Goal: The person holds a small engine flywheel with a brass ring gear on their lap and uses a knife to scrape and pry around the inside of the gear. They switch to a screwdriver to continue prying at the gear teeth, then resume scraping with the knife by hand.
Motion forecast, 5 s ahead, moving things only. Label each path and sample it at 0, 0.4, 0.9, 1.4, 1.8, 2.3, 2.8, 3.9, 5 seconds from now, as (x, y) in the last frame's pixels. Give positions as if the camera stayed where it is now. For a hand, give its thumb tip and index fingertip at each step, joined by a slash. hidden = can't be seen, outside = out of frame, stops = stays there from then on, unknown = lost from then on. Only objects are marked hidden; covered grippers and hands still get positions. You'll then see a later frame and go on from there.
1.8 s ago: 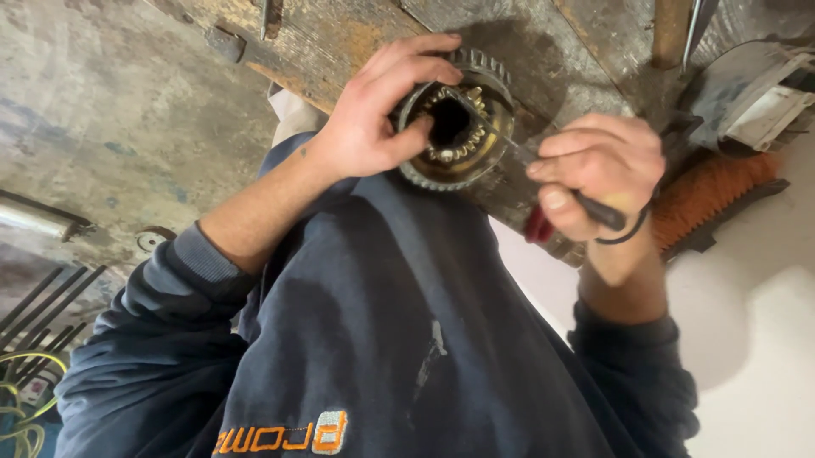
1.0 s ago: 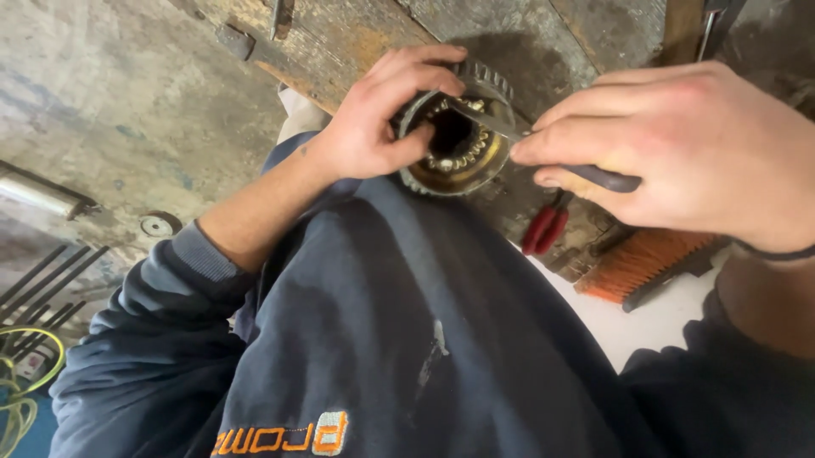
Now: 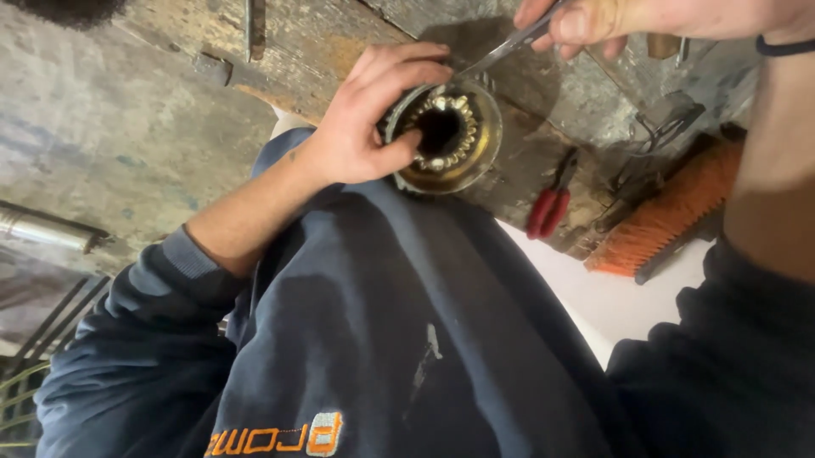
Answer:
finned round metal housing with toothed brass-coloured ring: (441, 130) (448, 133) (451, 141) (442, 143) (448, 146) (454, 143) (456, 143) (447, 151) (449, 143)
dark-handled knife: (516, 41) (505, 175) (479, 159) (466, 138) (526, 170) (519, 184) (536, 176) (461, 159) (465, 226)
left hand: (409, 138)/(438, 76) (415, 142)/(447, 90) (418, 154)/(452, 104) (415, 156)/(449, 107) (418, 157)/(452, 108) (421, 158)/(457, 106) (424, 158)/(458, 104) (418, 159)/(452, 102) (432, 163)/(461, 71)
right hand: (558, 28)/(530, 19) (528, 224)/(508, 199) (546, 225)/(510, 196) (547, 205)/(512, 176) (521, 206)/(513, 172) (515, 206)/(508, 182) (532, 197)/(523, 169) (447, 154)/(463, 148) (453, 285)/(463, 241)

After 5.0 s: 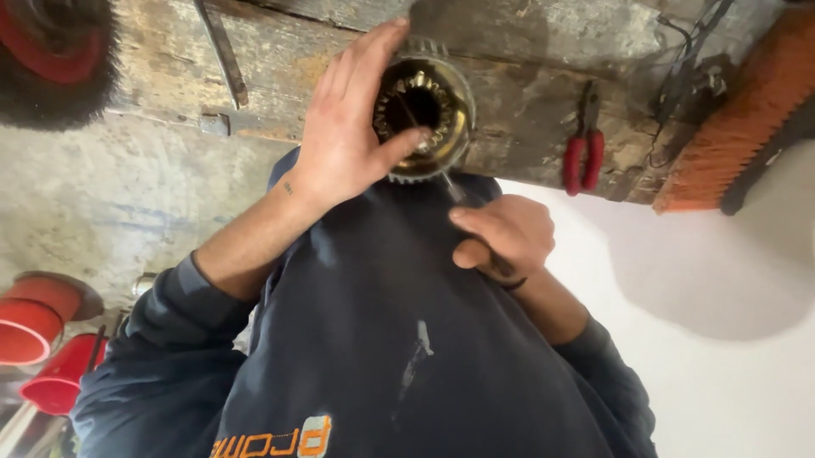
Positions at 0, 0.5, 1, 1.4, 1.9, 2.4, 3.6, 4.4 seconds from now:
finned round metal housing with toothed brass-coloured ring: (420, 112) (416, 113) (420, 110) (424, 106) (404, 86) (394, 109) (406, 111) (372, 101)
dark-handled knife: (456, 197) (441, 196) (441, 177) (454, 164) (464, 235) (259, 63) (322, 55) (299, 40)
left hand: (417, 139)/(395, 33) (410, 131)/(398, 34) (410, 124)/(395, 31) (406, 129)/(394, 32) (433, 178)/(450, 126) (276, 101)/(256, 61) (319, 92)/(306, 25) (332, 95)/(326, 40)
right hand: (452, 264)/(462, 214) (429, 228)/(437, 211) (426, 162)/(426, 168) (413, 126)/(427, 142) (481, 273)/(481, 236) (406, 121)/(415, 107) (409, 107)/(421, 116) (577, 166)/(643, 133)

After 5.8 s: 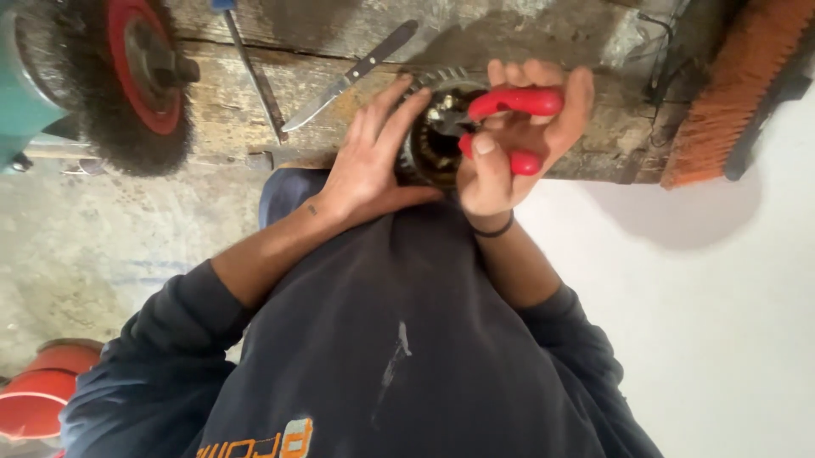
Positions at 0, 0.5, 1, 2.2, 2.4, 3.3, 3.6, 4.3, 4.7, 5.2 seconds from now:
finned round metal housing with toothed brass-coloured ring: (443, 132) (433, 134) (448, 130) (432, 97) (432, 97) (432, 97) (453, 54) (446, 49) (447, 55) (445, 60)
dark-handled knife: (352, 75) (352, 75) (352, 75) (356, 48) (377, 57) (509, 115) (519, 109) (500, 98) (500, 101) (499, 115)
red-handled pliers: (500, 127) (483, 132) (648, 146) (527, 79) (510, 79) (552, 58) stops
left hand: (433, 196)/(421, 91) (437, 196)/(429, 89) (438, 195)/(429, 86) (347, 68)/(349, 40) (336, 74)/(333, 60) (485, 112)/(502, 90) (456, 126)/(423, 53) (448, 120)/(423, 44) (446, 122)/(421, 64) (442, 138)/(413, 45)
right hand: (483, 136)/(579, 73) (481, 113)/(540, 68) (749, 141)/outside (505, 68)/(508, 48) (493, 67)/(499, 38) (531, 132)/(529, 103) (532, 118)/(535, 102) (499, 112)/(499, 90) (470, 87)/(468, 69) (511, 120)/(512, 105)

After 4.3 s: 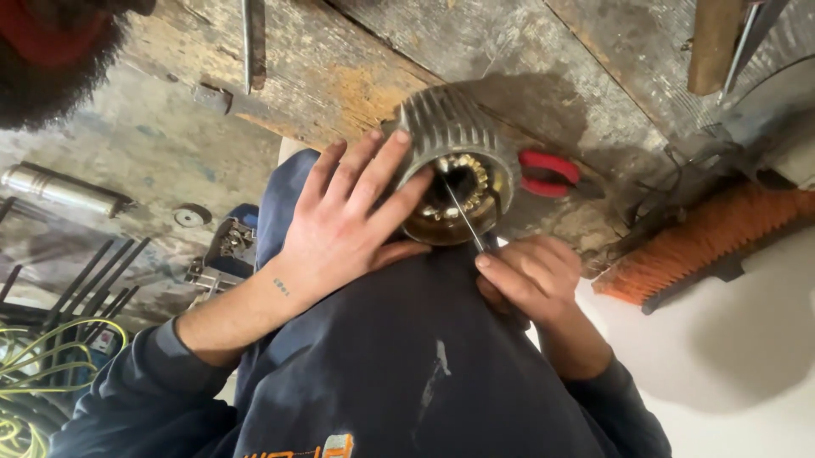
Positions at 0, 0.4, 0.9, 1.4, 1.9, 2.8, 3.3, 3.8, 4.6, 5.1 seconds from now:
finned round metal housing with toothed brass-coloured ring: (451, 172) (449, 173) (446, 176) (431, 201) (407, 183) (459, 288) outside outside (472, 194) (466, 210)
dark-handled knife: (481, 248) (479, 258) (478, 268) (542, 248) (502, 228) (605, 237) hidden outside (565, 141) (550, 153)
left hand: (422, 245)/(426, 170) (419, 245)/(416, 184) (410, 250)/(415, 168) (391, 273)/(429, 203) (353, 247)/(374, 113) (398, 398)/(407, 216) unknown
right hand: (472, 270)/(480, 257) (454, 238)/(460, 223) (479, 289)/(486, 277) (515, 302)/(533, 262) (478, 258)/(507, 212) (567, 315)/(592, 241) outside outside (585, 210)/(580, 135) (562, 223)/(562, 161)

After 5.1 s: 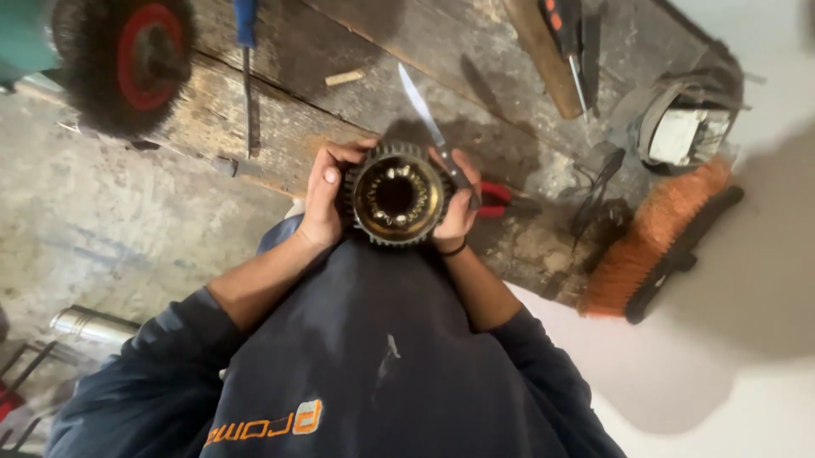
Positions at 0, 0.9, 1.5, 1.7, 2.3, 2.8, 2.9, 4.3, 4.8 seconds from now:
finned round metal housing with toothed brass-coloured ring: (396, 195) (423, 195) (418, 192) (419, 190) (427, 175) (420, 173) stops
dark-handled knife: (439, 142) (511, 191) (503, 185) (499, 192) (453, 244) (441, 240) stops
left hand: (332, 171)/(358, 157) (407, 179)/(411, 174) (404, 182)/(412, 171) (403, 178)/(410, 170) (398, 182)/(393, 168) (394, 195)/(407, 157) (396, 194)/(409, 155) (386, 188)/(408, 157) (382, 191)/(411, 158)
right hand: (468, 193)/(456, 153) (527, 241)/(524, 206) (519, 235)/(516, 199) (514, 241)/(511, 207) (456, 258)/(464, 252) (438, 253)/(448, 248) stops

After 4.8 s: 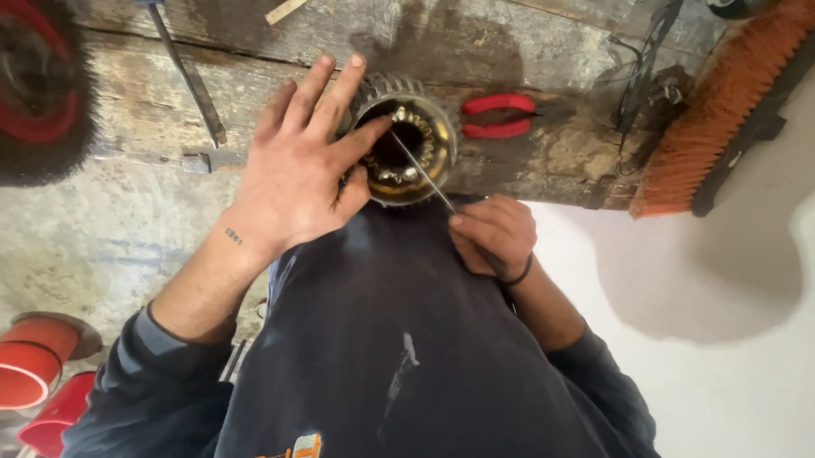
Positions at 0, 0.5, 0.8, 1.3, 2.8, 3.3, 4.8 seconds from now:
finned round metal housing with toothed brass-coloured ring: (401, 140) (399, 150) (398, 153) (400, 149) (387, 155) (405, 161) (414, 149)
dark-handled knife: (452, 210) (455, 203) (455, 204) (454, 194) (407, 179) (469, 211) (460, 211)
left hand: (362, 173)/(383, 120) (358, 160)/(382, 125) (359, 159)/(382, 127) (356, 157)/(380, 125) (350, 159)/(365, 94) (369, 164)/(385, 118) (395, 181)/(389, 138)
right hand: (449, 220)/(457, 218) (455, 215)/(461, 213) (454, 215)/(460, 213) (442, 194)/(443, 188) (374, 169)/(381, 155) (460, 221)/(477, 210) (452, 230)/(469, 218)

